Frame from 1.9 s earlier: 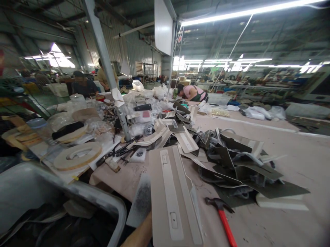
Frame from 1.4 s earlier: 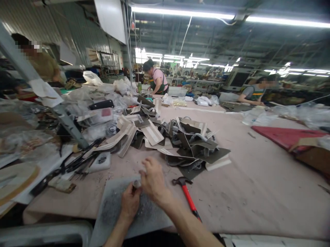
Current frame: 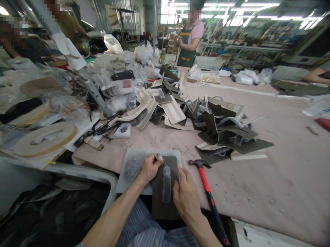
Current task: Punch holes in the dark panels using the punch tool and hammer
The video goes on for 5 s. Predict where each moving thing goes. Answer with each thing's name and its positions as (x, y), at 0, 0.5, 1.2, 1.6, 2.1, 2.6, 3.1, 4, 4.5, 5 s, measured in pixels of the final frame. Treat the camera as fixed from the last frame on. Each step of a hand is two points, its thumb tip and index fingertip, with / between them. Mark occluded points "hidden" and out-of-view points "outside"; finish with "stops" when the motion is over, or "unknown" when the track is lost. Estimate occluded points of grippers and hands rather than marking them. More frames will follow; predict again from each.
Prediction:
red and black claw hammer: (208, 193) (208, 193) (209, 190) (207, 167) (205, 175) (204, 180) (206, 190) stops
metal punch tool: (159, 158) (164, 159) (164, 158) (166, 161) (166, 161) (166, 162) (158, 153) (150, 155) (152, 157) (155, 159)
dark panel with handle and beige back: (166, 187) (165, 187) (168, 188) (167, 188) (166, 189) (166, 190) (163, 192) (153, 186) stops
left hand: (162, 161)/(162, 160) (167, 161)/(167, 160) (166, 161)/(167, 160) (166, 163)/(169, 164) (166, 164)/(169, 165) (166, 164)/(168, 166) (164, 155)/(163, 157) (154, 157)/(154, 157) (156, 159)/(156, 158) (156, 161)/(156, 162)
right hand: (175, 183)/(175, 168) (166, 182)/(164, 171) (207, 191)/(209, 190) (202, 175)/(199, 182) unknown

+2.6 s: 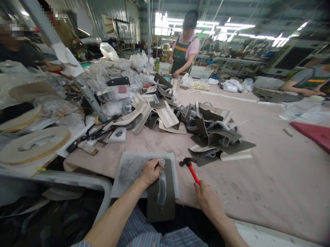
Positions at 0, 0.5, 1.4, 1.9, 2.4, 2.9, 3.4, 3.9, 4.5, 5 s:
red and black claw hammer: (196, 180) (199, 189) (199, 189) (199, 189) (199, 191) (180, 148) (184, 169) (202, 185) stops
metal punch tool: (161, 164) (154, 155) (145, 158) (148, 160) (151, 162) (152, 161) (151, 163) (151, 163) (139, 156) (142, 157)
dark panel with handle and beige back: (161, 191) (159, 193) (148, 188) (149, 188) (150, 188) (150, 189) (149, 189) (149, 188) (155, 161) hidden
left hand: (162, 166)/(163, 168) (159, 158)/(158, 159) (149, 159)/(149, 159) (151, 162)/(151, 161) (151, 164)/(152, 165) (152, 165)/(153, 165) (152, 165)/(153, 166) (152, 165)/(153, 164) (141, 156)/(143, 157) (147, 158)/(146, 158)
right hand: (195, 183)/(195, 185) (160, 191)/(156, 188) (147, 185)/(151, 178) (185, 177)/(188, 173) (193, 182)/(194, 187) (181, 157)/(183, 163) (184, 174)/(186, 182) (152, 184)/(153, 176) (167, 152)/(162, 151) (202, 139)/(202, 135)

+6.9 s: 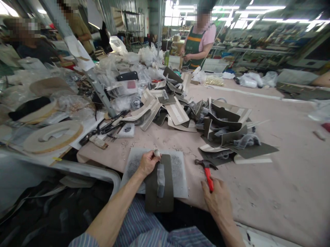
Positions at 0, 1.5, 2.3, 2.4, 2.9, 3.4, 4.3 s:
red and black claw hammer: (211, 187) (196, 176) (205, 191) (205, 191) (205, 191) (206, 189) outside
metal punch tool: (157, 154) (160, 159) (143, 145) (135, 141) (160, 155) (159, 154) (163, 155)
left hand: (160, 157)/(161, 156) (161, 161)/(162, 162) (149, 146)/(148, 146) (144, 144)/(143, 141) (163, 156)/(163, 155) (162, 155)/(163, 155) (163, 158)/(163, 159)
right hand: (204, 182)/(208, 178) (197, 180)/(198, 187) (164, 181)/(162, 180) (166, 169)/(167, 169) (160, 173)/(160, 174) (202, 187)/(206, 187) (262, 147)/(247, 148)

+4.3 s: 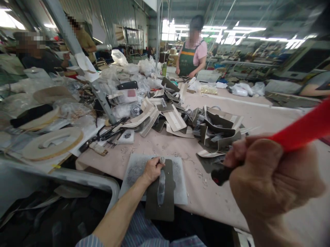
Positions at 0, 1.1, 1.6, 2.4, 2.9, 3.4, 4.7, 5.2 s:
red and black claw hammer: (291, 137) (211, 197) (211, 197) (211, 197) (211, 197) (211, 197) (205, 183) (239, 124)
metal punch tool: (162, 161) (148, 155) (149, 158) (146, 156) (156, 159) (156, 155) (162, 159) (163, 159)
dark panel with handle and beige back: (161, 189) (159, 182) hidden hidden hidden hidden hidden hidden
dark panel with handle and beige back: hidden hidden hidden (189, 148) (162, 185) stops
left hand: (162, 165)/(162, 166) (153, 155)/(151, 157) (156, 154)/(153, 156) (150, 155)/(149, 157) (161, 159)/(160, 159) (161, 157)/(160, 157) (163, 162)/(164, 162) (163, 162)/(163, 163)
right hand: (244, 151)/(234, 152) (165, 181)/(164, 179) (154, 147)/(156, 137) (195, 161)/(193, 169) (159, 213)/(155, 228) (154, 186)/(157, 174) (201, 180)/(200, 186) (217, 145)/(212, 149)

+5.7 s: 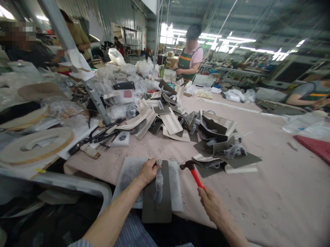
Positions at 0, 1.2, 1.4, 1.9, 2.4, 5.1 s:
red and black claw hammer: (199, 183) (208, 205) (208, 205) (205, 198) (202, 191) (211, 207)
metal punch tool: (159, 163) (149, 160) (153, 162) (154, 164) (157, 168) (148, 161)
dark panel with handle and beige back: (238, 156) (238, 156) (238, 156) (238, 156) (238, 156) (235, 149)
left hand: (159, 166)/(160, 167) (154, 162)/(153, 162) (157, 165)/(158, 164) (158, 167)/(158, 166) (158, 170)/(159, 170) (153, 162)/(150, 163)
right hand: (200, 188)/(201, 197) (156, 183)/(157, 179) (156, 185)/(156, 188) (197, 192)/(201, 190) (199, 186)/(196, 195) (238, 141)/(243, 138)

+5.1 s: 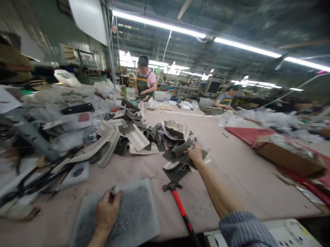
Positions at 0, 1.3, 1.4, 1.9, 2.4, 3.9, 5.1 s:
red and black claw hammer: (181, 209) (181, 209) (181, 209) (181, 215) (145, 202) hidden (185, 214)
metal punch tool: (114, 191) (125, 192) (126, 192) (129, 194) (129, 195) (87, 193) (117, 196)
dark panel with handle and beige back: (190, 151) (126, 236) (126, 237) (130, 234) (130, 235) (114, 234) (127, 237)
left hand: (121, 190)/(118, 193) (129, 195)/(130, 194) (129, 195)/(130, 194) (131, 196)/(131, 197) (130, 198)/(132, 199) (29, 209)/(24, 223) (123, 196)/(122, 197)
right hand: (190, 143)/(193, 140) (129, 230)/(130, 216) (131, 228)/(131, 216) (179, 214)/(181, 214) (150, 201)/(154, 207) (125, 208)/(130, 203) (186, 216)/(190, 215)

